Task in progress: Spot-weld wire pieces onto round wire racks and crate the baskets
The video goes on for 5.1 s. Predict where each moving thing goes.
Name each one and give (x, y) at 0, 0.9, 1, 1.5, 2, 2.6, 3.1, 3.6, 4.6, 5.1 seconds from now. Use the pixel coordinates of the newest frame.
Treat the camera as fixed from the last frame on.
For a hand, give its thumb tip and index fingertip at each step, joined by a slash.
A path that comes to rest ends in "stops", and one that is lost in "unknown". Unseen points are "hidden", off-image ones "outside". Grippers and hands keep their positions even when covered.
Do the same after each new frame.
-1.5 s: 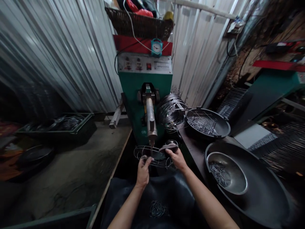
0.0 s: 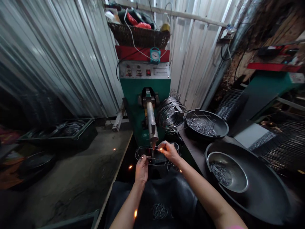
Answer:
round wire rack basket: (152, 156) (160, 158) (159, 158) (151, 158) (153, 156) stops
flat dark metal block tool: (162, 148) (180, 158) (178, 157) (164, 149) (166, 146) (166, 149) (166, 145) (182, 154) (164, 147) (180, 152)
left hand: (146, 156)/(146, 157) (171, 164)/(156, 156) (170, 165)/(155, 157) (158, 161)/(144, 155) (157, 157)/(145, 152) (146, 158)/(142, 157) (147, 158)/(145, 158) (161, 158)/(152, 156) (148, 154)/(147, 155) (155, 165)/(146, 161)
right hand: (160, 149)/(161, 149) (176, 159)/(175, 156) (174, 160)/(174, 157) (160, 152)/(161, 150) (162, 148)/(163, 146) (161, 151)/(162, 149) (163, 147)/(164, 146) (177, 154)/(177, 152) (159, 149)/(160, 149) (176, 150)/(176, 148)

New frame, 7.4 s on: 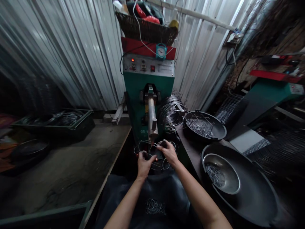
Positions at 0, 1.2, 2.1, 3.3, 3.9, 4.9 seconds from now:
round wire rack basket: (152, 154) (147, 156) (151, 161) (142, 164) (148, 169) (147, 165)
flat dark metal block tool: (163, 144) (168, 145) (176, 149) (164, 164) (169, 167) (179, 158)
left hand: (155, 155)/(148, 153) (145, 157)/(137, 159) (142, 159)/(138, 163) (145, 165)/(133, 161) (151, 169)/(141, 166) (143, 166)/(135, 165)
right hand: (158, 146)/(159, 145) (163, 148)/(163, 146) (171, 150)/(171, 148) (159, 166)/(160, 167) (164, 169)/(167, 172) (178, 155)/(174, 152)

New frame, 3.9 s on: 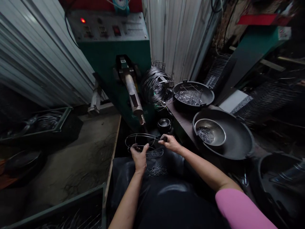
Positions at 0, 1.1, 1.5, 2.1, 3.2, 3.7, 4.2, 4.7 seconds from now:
round wire rack basket: (144, 145) (142, 142) (143, 142) (142, 137) (143, 132) stops
flat dark metal block tool: (163, 139) (170, 128) (162, 133) (154, 127) (157, 117) (156, 122) (154, 121) (208, 151)
left hand: (147, 144)/(138, 144) (138, 144)/(131, 145) (140, 144)/(133, 146) (138, 138)/(133, 141) (133, 135)/(133, 138) (129, 137)/(132, 140) (130, 136)/(133, 140) (129, 134)/(131, 138)
right hand: (158, 142)/(162, 143) (168, 126)/(164, 125) (158, 136)/(156, 133) (150, 130)/(150, 128) (157, 116)/(157, 115) (152, 124)/(151, 122) (151, 123)/(151, 121) (201, 149)/(202, 147)

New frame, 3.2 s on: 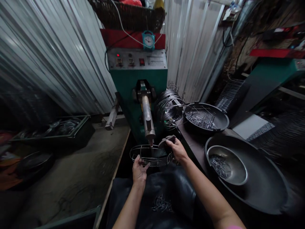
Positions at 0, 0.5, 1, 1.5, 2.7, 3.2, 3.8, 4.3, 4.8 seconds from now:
round wire rack basket: (151, 155) (149, 155) (150, 155) (150, 155) hidden (132, 178) (139, 170) (136, 192) (132, 188)
flat dark metal block tool: (168, 141) (165, 145) (164, 145) (225, 192) hidden hidden hidden hidden hidden
right hand: (167, 140)/(167, 138) (161, 148)/(160, 145) (160, 147)/(160, 144) (217, 189)/(217, 184) unknown

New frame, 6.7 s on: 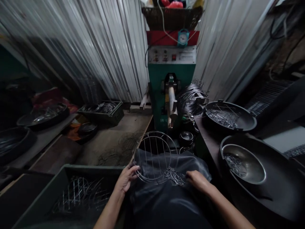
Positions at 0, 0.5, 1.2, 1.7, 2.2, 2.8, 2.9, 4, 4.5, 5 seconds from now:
round wire rack basket: (155, 157) (163, 150) (162, 140) (162, 140) (163, 137) (164, 134) (164, 133) (165, 130) (163, 126) (163, 125)
short bent wire piece: hidden hidden (187, 179) (191, 172) (190, 172) (195, 167) (196, 163) (189, 141) (174, 134) (174, 132)
left hand: (139, 166)/(136, 163) (148, 153)/(145, 149) (151, 146)/(146, 138) (152, 146)/(147, 141) (152, 142)/(148, 140) (153, 135)/(150, 138) (153, 134)/(150, 136) (155, 130)/(150, 132) (154, 125)/(148, 129) (154, 124)/(148, 127)
right hand: (187, 180)/(185, 181) (187, 185)/(185, 185) (189, 183)/(188, 185) (192, 175)/(189, 177) (192, 175)/(189, 176) (194, 169)/(194, 168) (195, 166)/(195, 166) (190, 142)/(189, 142) (175, 135)/(174, 136) (174, 133)/(174, 134)

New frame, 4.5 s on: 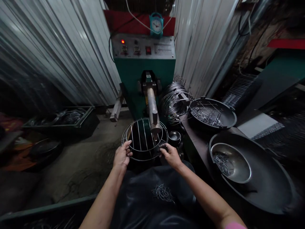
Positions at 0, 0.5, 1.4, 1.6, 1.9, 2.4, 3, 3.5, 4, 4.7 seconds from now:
short bent wire piece: (160, 148) (159, 145) (158, 141) (159, 142) hidden hidden hidden hidden hidden hidden
short bent wire piece: hidden hidden hidden hidden hidden (182, 174) (163, 150) (160, 149) (159, 149) (158, 142)
right hand: (160, 149)/(160, 149) (160, 147)/(159, 148) (159, 144)/(159, 144) (160, 145)/(160, 144) (175, 150)/(174, 148) (182, 177)/(181, 178) (163, 152)/(163, 151) (160, 152)/(158, 152) (159, 151)/(158, 151) (159, 144)/(158, 145)

